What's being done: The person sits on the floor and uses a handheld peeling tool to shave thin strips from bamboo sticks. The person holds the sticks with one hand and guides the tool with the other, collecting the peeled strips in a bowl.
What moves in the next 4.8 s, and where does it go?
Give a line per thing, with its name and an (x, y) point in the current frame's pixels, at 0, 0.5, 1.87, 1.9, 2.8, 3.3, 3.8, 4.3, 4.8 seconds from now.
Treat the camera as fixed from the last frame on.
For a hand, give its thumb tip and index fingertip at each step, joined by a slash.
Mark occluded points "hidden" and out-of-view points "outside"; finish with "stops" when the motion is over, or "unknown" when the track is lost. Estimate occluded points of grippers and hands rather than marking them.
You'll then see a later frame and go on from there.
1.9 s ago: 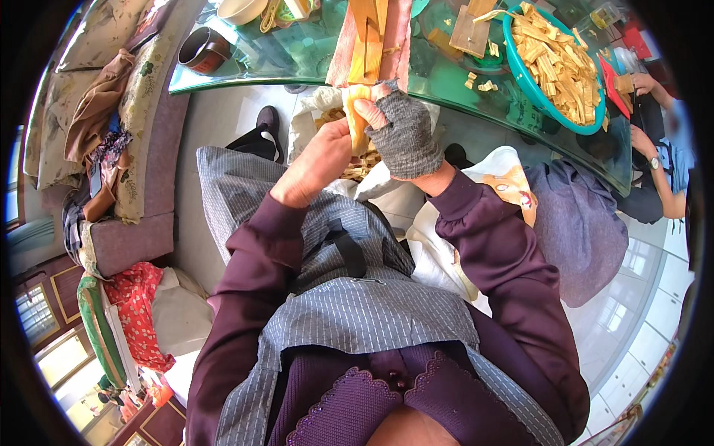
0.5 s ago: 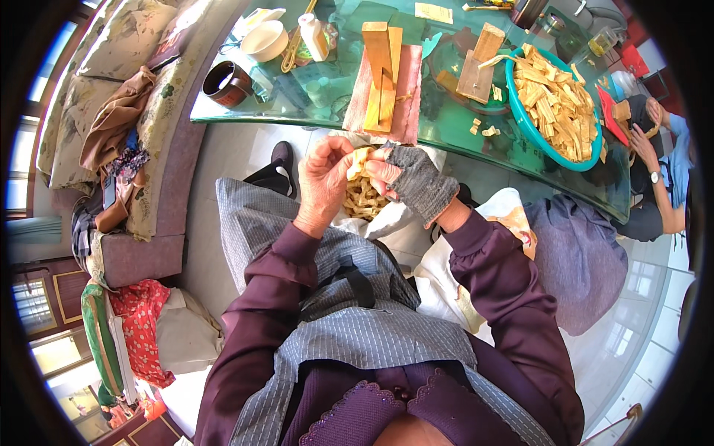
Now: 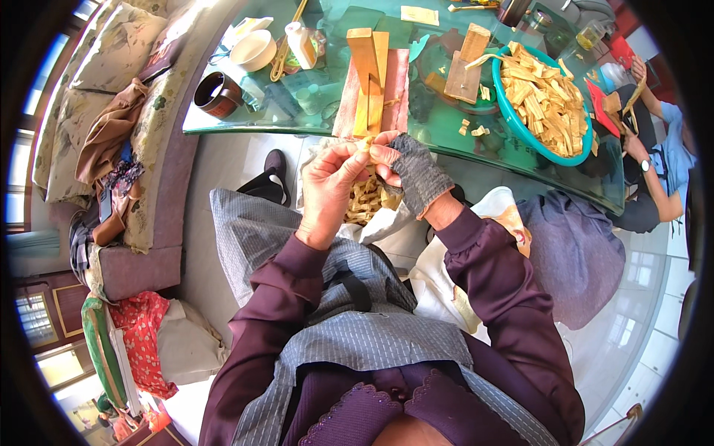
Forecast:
pale yellow flexible strip: (367, 144) (363, 156) (375, 195) (376, 193) (370, 140) (369, 106) (376, 116) (359, 137) (340, 175)
left hand: (363, 157)/(364, 153) (344, 169)/(335, 150) (384, 202)/(377, 214) (384, 201)/(377, 214) (348, 139)/(346, 131) (347, 102)/(351, 107) (339, 122)/(352, 127) (338, 144)/(348, 139) (339, 163)/(356, 162)
right hand: (375, 141)/(371, 149) (391, 133)/(393, 141) (366, 167)/(375, 160) (365, 167)/(374, 161) (373, 141)/(385, 139) (381, 106)/(389, 105) (380, 122)/(384, 121) (369, 148)/(370, 139) (342, 189)/(339, 181)

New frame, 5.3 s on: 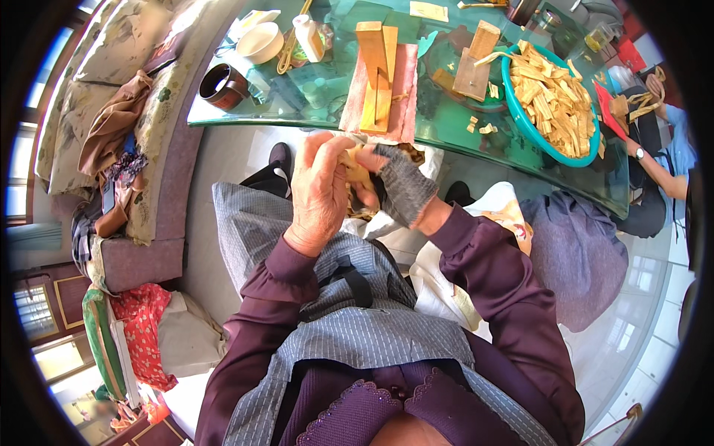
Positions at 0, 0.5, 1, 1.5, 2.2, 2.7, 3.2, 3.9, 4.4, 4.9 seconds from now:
pale yellow flexible strip: (355, 169) (354, 158) (363, 143) (361, 150) (351, 163) (374, 100) (385, 117) (349, 145) (356, 162) (354, 185)
left hand: (346, 161)/(353, 150) (350, 160)/(357, 154) (358, 158)/(361, 152) (342, 162)/(337, 142) (340, 158)/(339, 151) (353, 95)/(359, 98) (342, 116)/(350, 119) (354, 142)/(363, 150) (355, 163)/(361, 164) (370, 178)/(379, 175)
right hand: (361, 153)/(354, 164) (365, 172)/(368, 159) (371, 139)/(368, 145) (385, 131)/(387, 145) (354, 175)/(352, 170) (386, 104)/(394, 106) (378, 119)/(392, 118) (347, 184)/(351, 172) (362, 166)/(361, 161) (354, 194)/(353, 186)

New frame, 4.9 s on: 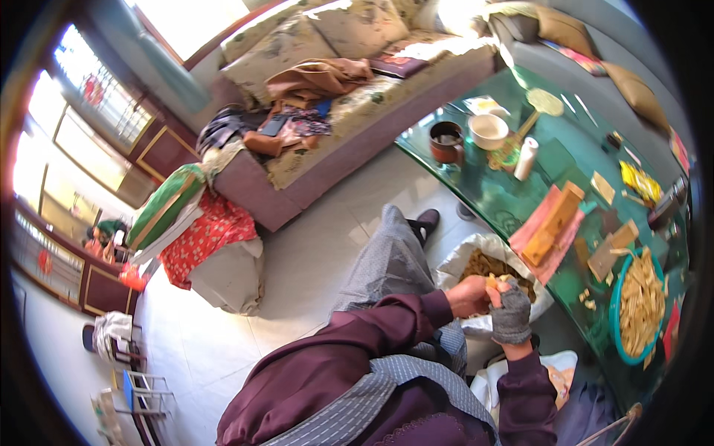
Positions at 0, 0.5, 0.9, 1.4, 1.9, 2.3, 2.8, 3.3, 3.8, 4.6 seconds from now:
pale yellow flexible strip: (494, 285) (509, 272) (513, 276) (519, 283) (506, 279) (516, 272) (517, 287) (497, 285) (500, 266) (546, 240)
left hand: (506, 288)/(512, 290) (500, 285)/(499, 276) (502, 289)/(508, 273) (515, 287)/(515, 288) (503, 269)/(503, 269) (512, 282)/(511, 281) (503, 275)/(498, 284) (490, 287)/(499, 275) (495, 268)/(492, 265) (539, 224)/(537, 230)
right hand: (491, 291)/(494, 286) (515, 271)/(509, 268) (514, 277)/(505, 274) (521, 296)/(529, 288) (522, 283)/(512, 286) (519, 279)/(519, 277) (548, 270)/(538, 275) (503, 278)/(502, 284) (498, 278)/(502, 275) (549, 242)/(551, 245)

